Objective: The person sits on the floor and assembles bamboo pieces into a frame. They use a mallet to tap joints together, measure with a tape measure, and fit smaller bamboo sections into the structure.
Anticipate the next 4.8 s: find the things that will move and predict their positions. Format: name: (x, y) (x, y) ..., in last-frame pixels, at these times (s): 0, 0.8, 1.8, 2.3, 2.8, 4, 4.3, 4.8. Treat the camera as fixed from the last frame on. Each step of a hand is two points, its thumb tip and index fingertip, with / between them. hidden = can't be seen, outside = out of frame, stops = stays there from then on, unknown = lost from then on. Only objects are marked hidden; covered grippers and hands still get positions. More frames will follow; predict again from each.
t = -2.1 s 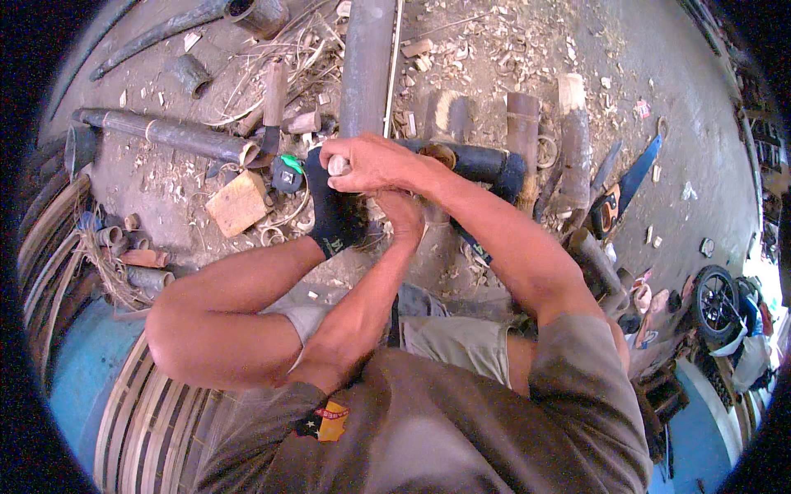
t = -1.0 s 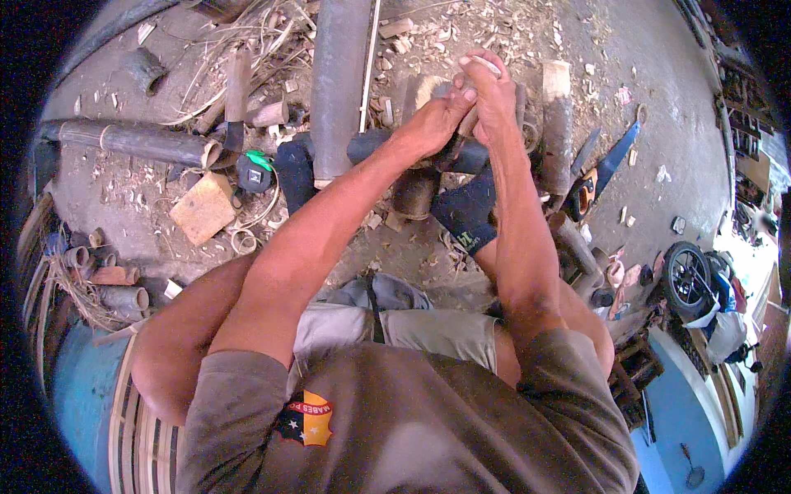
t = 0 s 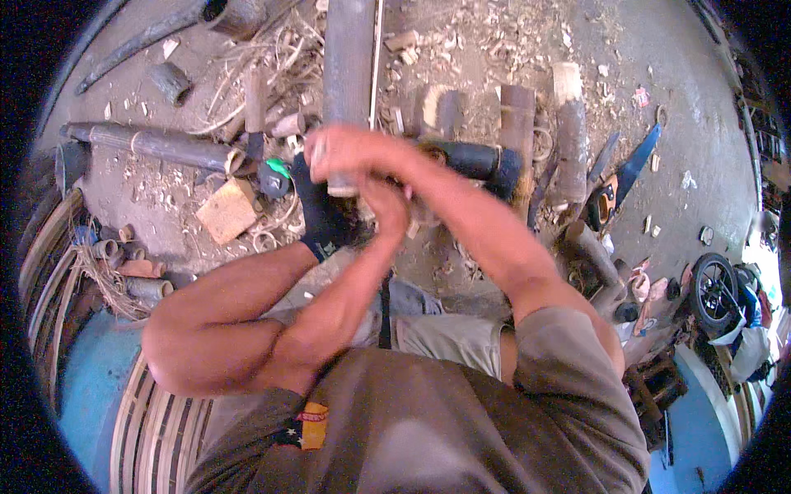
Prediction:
curved knife with wooden handle: (346, 175) (471, 160) (432, 194) (446, 194) (436, 198) (388, 186) (375, 152) (433, 205)
left hand: (371, 125)/(398, 130) (495, 140)/(470, 164) (435, 133)/(418, 101) (444, 172)/(405, 134) (400, 172)/(399, 130) (409, 156)/(410, 132) (397, 146)/(406, 132) (428, 173)/(405, 133)
right hand: (312, 162)/(309, 146) (518, 120)/(525, 119) (420, 205)/(429, 189) (432, 206)/(440, 193) (424, 215)/(423, 199) (379, 167)/(376, 169) (394, 119)/(389, 121) (422, 197)/(423, 199)

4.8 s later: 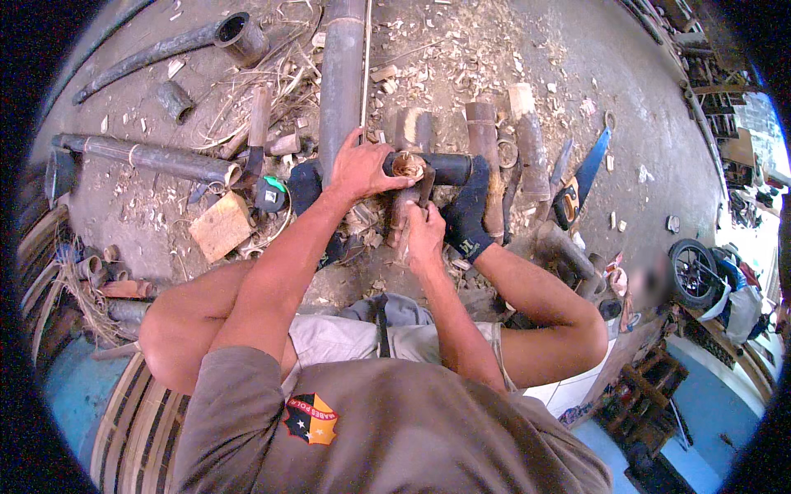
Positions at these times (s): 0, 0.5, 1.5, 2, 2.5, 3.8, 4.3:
curved knife with wooden handle: (417, 212) (446, 192) (386, 203) (403, 205) (445, 177) (393, 202) (385, 197)
left hand: (410, 185)/(387, 155) (421, 169)/(387, 153) (369, 188)/(373, 150) (379, 184)/(376, 148) (381, 195)/(376, 152) (400, 168)/(379, 152) (400, 163)/(385, 154)
right hand: (406, 205)/(407, 209) (431, 193)/(436, 202) (374, 196)/(377, 198) (397, 187)/(399, 192) (433, 181)/(441, 176) (399, 185)/(388, 197) (395, 176)/(383, 182)

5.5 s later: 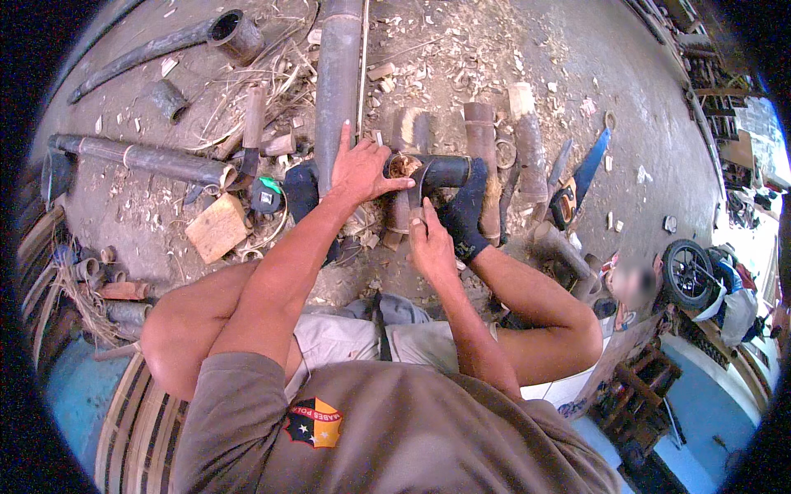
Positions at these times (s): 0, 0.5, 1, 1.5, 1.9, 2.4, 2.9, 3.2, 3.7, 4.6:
curved knife with wooden handle: (418, 216) (419, 212) (442, 187) (457, 200) (450, 196) (437, 198) (406, 224) (380, 227) (370, 226) (442, 220)
left hand: (412, 185)/(382, 154) (410, 182)/(383, 158) (411, 178)/(384, 152) (423, 194)/(387, 151) (423, 194)/(387, 153) (393, 193)/(387, 151) (386, 190)/(387, 149) (388, 192)/(385, 149) (394, 200)/(386, 150) (394, 200)/(389, 149)
right hand: (417, 222)/(428, 202) (420, 215)/(426, 196) (441, 186)/(432, 174) (458, 204)/(453, 197) (454, 198)/(449, 202) (443, 200)/(439, 191) (402, 223)/(398, 224) (385, 214)/(371, 218) (378, 211)/(363, 213) (419, 225)/(437, 202)

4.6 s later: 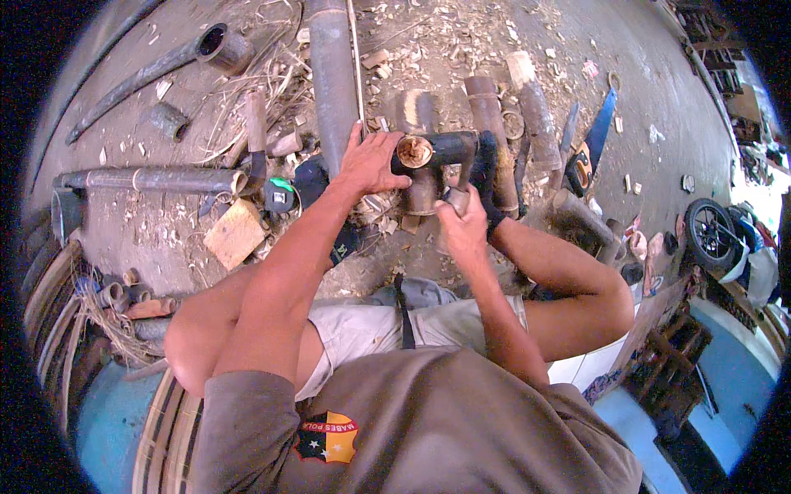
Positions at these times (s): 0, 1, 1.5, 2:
curved knife with wooden handle: (457, 198) (431, 191) (388, 166) (724, 310)
left hand: (407, 183)/(395, 134) (386, 177)/(380, 137) (382, 159)/(382, 142) (401, 169)/(393, 132)
right hand: (435, 205)/(450, 180) (423, 209)/(420, 187) (399, 127)/(393, 136) (715, 302)/(722, 287)

